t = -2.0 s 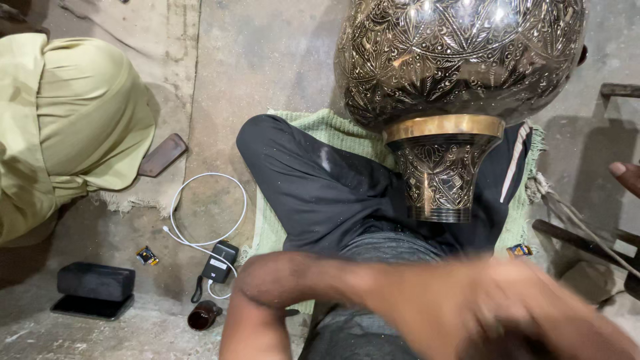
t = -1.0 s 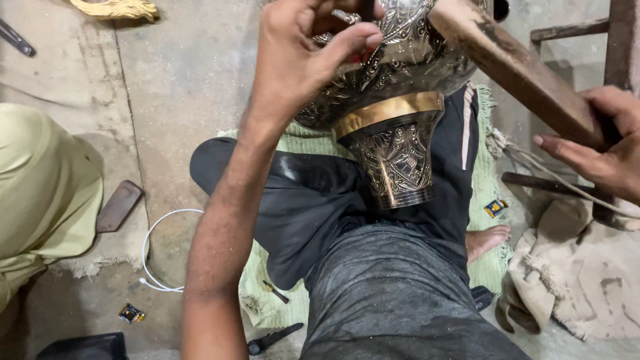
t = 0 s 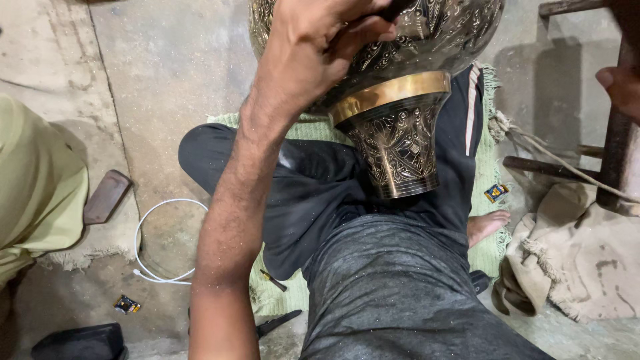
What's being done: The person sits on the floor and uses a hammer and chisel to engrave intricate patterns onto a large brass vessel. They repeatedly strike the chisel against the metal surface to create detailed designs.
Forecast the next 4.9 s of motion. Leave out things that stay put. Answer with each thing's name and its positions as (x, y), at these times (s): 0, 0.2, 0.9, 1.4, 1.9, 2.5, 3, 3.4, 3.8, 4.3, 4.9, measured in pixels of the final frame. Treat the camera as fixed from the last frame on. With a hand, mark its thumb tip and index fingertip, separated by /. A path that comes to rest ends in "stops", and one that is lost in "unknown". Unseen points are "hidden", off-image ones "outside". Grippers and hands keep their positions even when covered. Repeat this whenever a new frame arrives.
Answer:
dark metal chisel: (394, 10) (397, 11) (397, 12) (398, 13) (392, 14) (387, 20) (384, 22) (381, 20) (371, 23) hidden hidden
flat wooden mallet stick: (628, 20) (583, 36) (576, 29) (613, 38) (607, 21) (623, 32) (568, 17) (601, 13) (574, 7) (539, 6) (499, 12)
left hand: (381, 27)/(389, 3) (387, 32)/(385, 9) (383, 37)/(385, 8) (383, 39)/(379, 11) (376, 42)/(377, 14) (374, 42)/(381, 12) (370, 44)/(375, 15) (365, 44)/(362, 35) (356, 40)/(359, 22) (344, 38)/(351, 20) (350, 45)/(346, 29)
right hand: (566, 106)/(582, 92) (562, 103)/(577, 86) outside outside (594, 39)/(626, 81) (582, 58)/(567, 44) (583, 47)/(575, 34) (581, 47)/(574, 32) (579, 42)/(572, 26) (574, 36)/(566, 20) (550, 47)/(543, 31)

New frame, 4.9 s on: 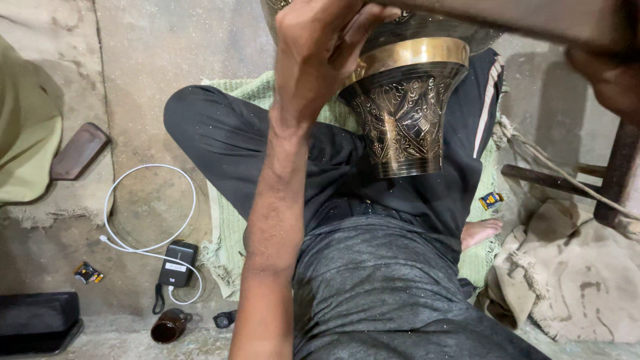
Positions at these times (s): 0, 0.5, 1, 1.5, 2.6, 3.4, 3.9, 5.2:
dark metal chisel: hidden (376, 4) hidden hidden hidden outside outside outside
flat wooden mallet stick: (520, 18) (536, 17) (424, 18) (306, 46) (638, 46) (619, 40) outside (627, 51)
left hand: (384, 15)/outside (372, 14)/outside (344, 28)/(341, 15) (336, 38)/(337, 40) outside outside outside (443, 9)/outside
right hand: (565, 58)/(560, 42) (563, 62)/(562, 45) (560, 71)/(562, 53) (558, 78)/(562, 61) (600, 79)/(595, 74) (603, 111)/(589, 94) (589, 89)/(587, 67) (589, 83)/(608, 47)

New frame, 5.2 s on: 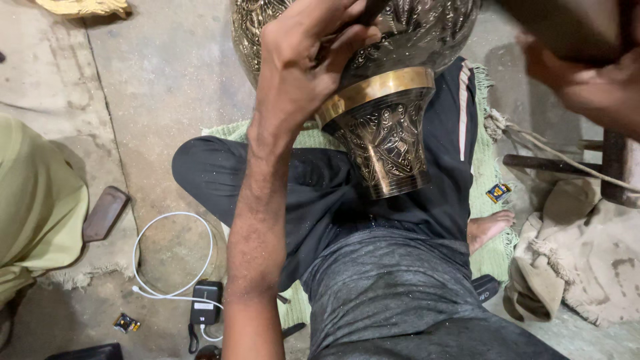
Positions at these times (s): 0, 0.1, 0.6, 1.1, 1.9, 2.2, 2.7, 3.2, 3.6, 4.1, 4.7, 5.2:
dark metal chisel: (370, 13) (370, 16) (378, 15) (382, 22) (389, 33) (389, 35) (392, 44) (394, 53) (399, 55) (391, 69) (272, 28) (317, 31)
flat wooden mallet stick: (565, 25) (494, 21) (572, 33) (474, 25) (495, 40) (571, 48) (491, 44) (573, 60) (570, 69) (470, 56) (531, 82) (451, 49)
left hand: (367, 34)/outside (367, 33)/outside (371, 44)/outside (375, 45)/(379, 2) (373, 51)/(387, 12) (362, 47)/(383, 22) (364, 56)/(379, 26) (366, 61)/(382, 32) (371, 67)/(380, 37) (364, 75)/(382, 50) (300, 44)/(264, 13) (333, 48)/(300, 13)
right hand: (538, 62)/(547, 24) (532, 60)/(543, 19) (518, 72)/(534, 34) (521, 76)/(537, 35) (519, 79)/(539, 61) (515, 80)/(539, 61) (510, 81)/(536, 69) (510, 86)/(533, 78) (508, 91)/(530, 78) (510, 95)/(532, 88) (462, 137)/(467, 131) (527, 69)/(541, 52)

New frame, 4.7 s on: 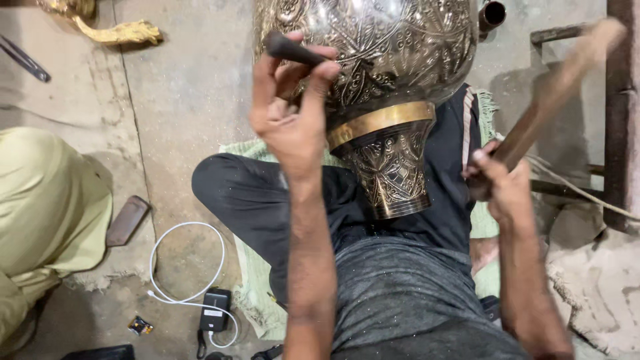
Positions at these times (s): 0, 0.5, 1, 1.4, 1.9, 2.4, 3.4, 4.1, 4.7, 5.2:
dark metal chisel: (302, 54) (342, 57) (340, 54) (336, 52) hidden hidden hidden (341, 77) (351, 74) (342, 96)
flat wooden mallet stick: (548, 105) (467, 73) (360, 31) (311, 34) (344, 55) (399, 47) (345, 91) (374, 94) (384, 85) (350, 158)
left hand: (326, 67)/(295, 40) (356, 71)/(327, 41) (351, 62)/(327, 36) (350, 63)/(325, 41) (348, 70)/(332, 54) (342, 79)/(332, 69) (348, 96)/(345, 89) (373, 90)/(347, 67) (369, 92)/(339, 73) (376, 100)/(342, 78)
right hand: (477, 156)/(483, 151) (539, 95)/(554, 79) (516, 79)/(534, 55) (513, 81)/(530, 55) (507, 85)/(522, 54) (504, 86)/(516, 54) (491, 95)/(492, 60) (481, 96)/(475, 61) (473, 96)/(460, 62) (464, 83)/(454, 51)

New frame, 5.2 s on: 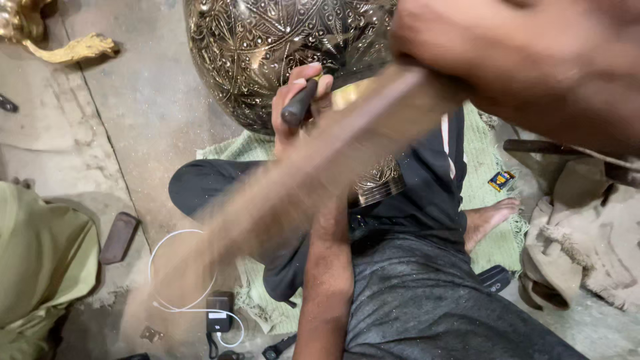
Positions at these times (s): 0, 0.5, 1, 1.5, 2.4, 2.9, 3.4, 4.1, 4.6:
dark metal chisel: (302, 100) (312, 88) (228, 59) (261, 60) hidden hidden (277, 63) hidden hidden
flat wooden mallet stick: (305, 180) (335, 112) outside outside (258, 37) (269, 29) (283, 0) (256, 65) (301, 14)
left hand: (339, 98)/(298, 81) (338, 87)/(307, 78) (259, 58)/(231, 48) (292, 61)/(241, 43) (297, 72)/(269, 62) (302, 57)/(281, 49) (302, 55)/(267, 51) (304, 63)/(285, 58) (308, 64)/(284, 56)
right hand: (415, 82)/(397, 50) (445, 61)/(444, 32) (477, 5)/outside outside outside outside outside outside outside

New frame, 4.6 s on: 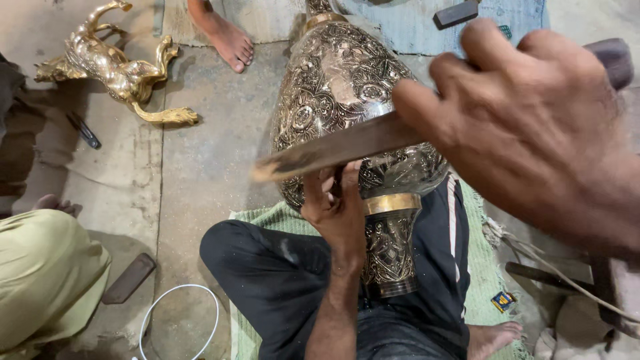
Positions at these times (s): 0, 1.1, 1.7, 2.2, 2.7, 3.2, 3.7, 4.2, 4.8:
flat wooden mallet stick: (355, 142) (309, 171) (319, 174) (337, 189) (347, 172) (336, 192) (354, 187) (366, 194) (371, 190)
left hand: (347, 167)/(331, 158) (349, 175)/(343, 171) (347, 178)/(346, 175) (346, 179)/(340, 171) (339, 175)/(337, 172) (352, 180)/(340, 170) (355, 184)/(348, 168) (360, 185)/(346, 167) (352, 189)/(339, 169)
right hand: (421, 102)/(430, 90) (422, 128)/(441, 120) (419, 134)/(433, 120) (426, 130)/(448, 124) (432, 128)/(455, 124) (448, 133)/(467, 132) (452, 172)/(458, 152) (468, 167)/(488, 159) (468, 166)/(487, 164)

